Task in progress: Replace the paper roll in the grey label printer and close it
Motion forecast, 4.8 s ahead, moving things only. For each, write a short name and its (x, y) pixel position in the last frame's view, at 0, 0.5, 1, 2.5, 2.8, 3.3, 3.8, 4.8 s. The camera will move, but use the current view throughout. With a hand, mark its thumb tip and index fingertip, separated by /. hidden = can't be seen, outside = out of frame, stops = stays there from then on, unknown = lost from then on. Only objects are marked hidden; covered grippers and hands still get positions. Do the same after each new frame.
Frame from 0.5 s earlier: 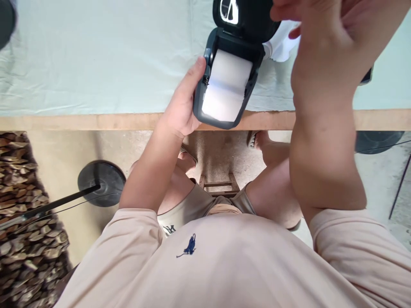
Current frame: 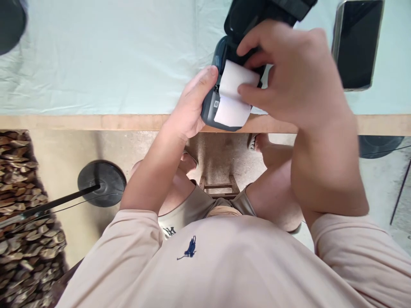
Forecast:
grey label printer: (231, 82) (222, 72) (224, 71) (222, 71) (222, 72) (221, 72) (221, 71) (224, 71)
white paper roll with wide black core: (239, 83) (363, 10) (329, 48) (331, 45) stops
white paper roll with narrow core: (279, 46) (279, 46) (279, 46) (279, 59) (270, 54) (271, 49) (278, 40) (295, 42)
left hand: (213, 64)/(232, 71) (194, 52)/(225, 56) (194, 54)/(218, 75) (194, 54)/(216, 75) (194, 54)/(223, 64) (194, 53)/(229, 61) (193, 54)/(220, 66) (195, 56)/(216, 78)
right hand: (250, 87)/(239, 55) (339, 32)/(364, 2) (309, 44)/outside (295, 52)/(279, 49) (287, 40)/(285, 41) (270, 65)/(279, 38) (287, 42)/(270, 58) (306, 32)/(279, 56)

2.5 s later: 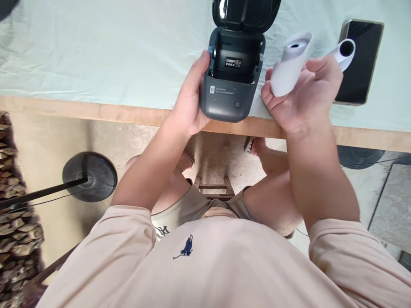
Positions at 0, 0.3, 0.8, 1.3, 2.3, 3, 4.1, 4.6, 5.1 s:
grey label printer: (233, 72) (233, 72) (233, 72) (233, 72) (235, 72) (236, 73) (235, 61) (238, 62) (241, 68)
white paper roll with narrow core: (289, 66) (282, 61) (283, 56) (290, 48) (307, 51) (305, 59) (282, 48) (295, 21) (247, 67)
left hand: (207, 51)/(226, 75) (207, 51)/(235, 65) (208, 51)/(243, 62) (207, 51)/(232, 66) (208, 53)/(225, 78) (212, 49)/(233, 60) (201, 38)/(239, 56) (212, 42)/(236, 58) (224, 51)/(239, 64)
right hand: (304, 61)/(289, 56) (299, 49)/(296, 49) (279, 71)/(291, 46) (298, 51)/(279, 64) (318, 43)/(288, 64) (294, 71)/(288, 67) (263, 74)/(269, 64) (274, 64)/(304, 17) (250, 75)/(251, 75)

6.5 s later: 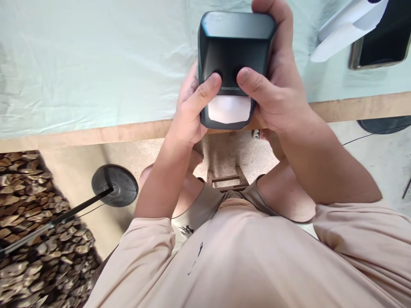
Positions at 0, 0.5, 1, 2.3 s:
grey label printer: (233, 68) (221, 72) (235, 73) (241, 79)
white paper roll with narrow core: (229, 107) (215, 104) (234, 74) (289, 75)
left hand: (214, 62)/(233, 43) (199, 64)/(224, 64) (202, 53)/(243, 57) (213, 60)/(242, 64)

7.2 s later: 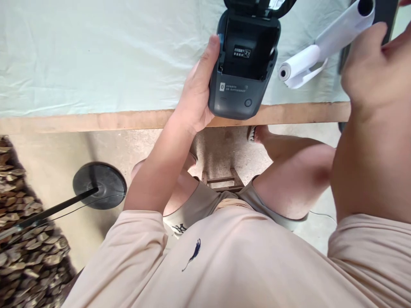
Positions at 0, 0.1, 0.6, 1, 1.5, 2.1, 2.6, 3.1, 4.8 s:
white paper roll with narrow core: (300, 65) (300, 65) (324, 57) (323, 8) (257, 38) (270, 34) (256, 51) (248, 56) (253, 60)
left hand: (217, 32)/(251, 37) (215, 32)/(252, 38) (214, 37)/(243, 38) (218, 36)/(243, 41) (220, 40)/(243, 51) (219, 41)/(248, 45) (223, 41)/(251, 51) (237, 65)/(236, 52) (223, 45)/(254, 49)

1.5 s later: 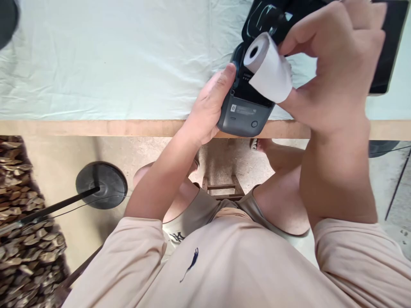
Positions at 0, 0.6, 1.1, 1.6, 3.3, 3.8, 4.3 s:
grey label printer: (252, 87) (251, 85) (254, 87) (253, 81) (256, 86) (259, 91) (247, 75)
white paper roll with narrow core: (268, 67) (279, 64) (264, 76) (256, 84) (260, 84) (264, 91) (314, 57)
left hand: (231, 63)/(253, 73) (230, 64)/(257, 69) (234, 64)/(260, 74) (246, 87)/(246, 75) (233, 68)/(263, 74) (245, 75)/(266, 72) (225, 58)/(234, 57)
right hand: (259, 82)/(283, 57) (273, 82)/(288, 50) (267, 86)/(271, 76) (308, 84)/(272, 85) unknown

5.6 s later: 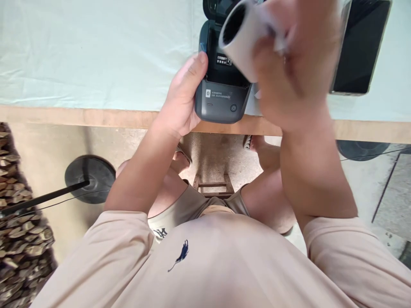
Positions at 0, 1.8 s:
left hand: (204, 49)/(229, 56) (221, 79)/(225, 56)

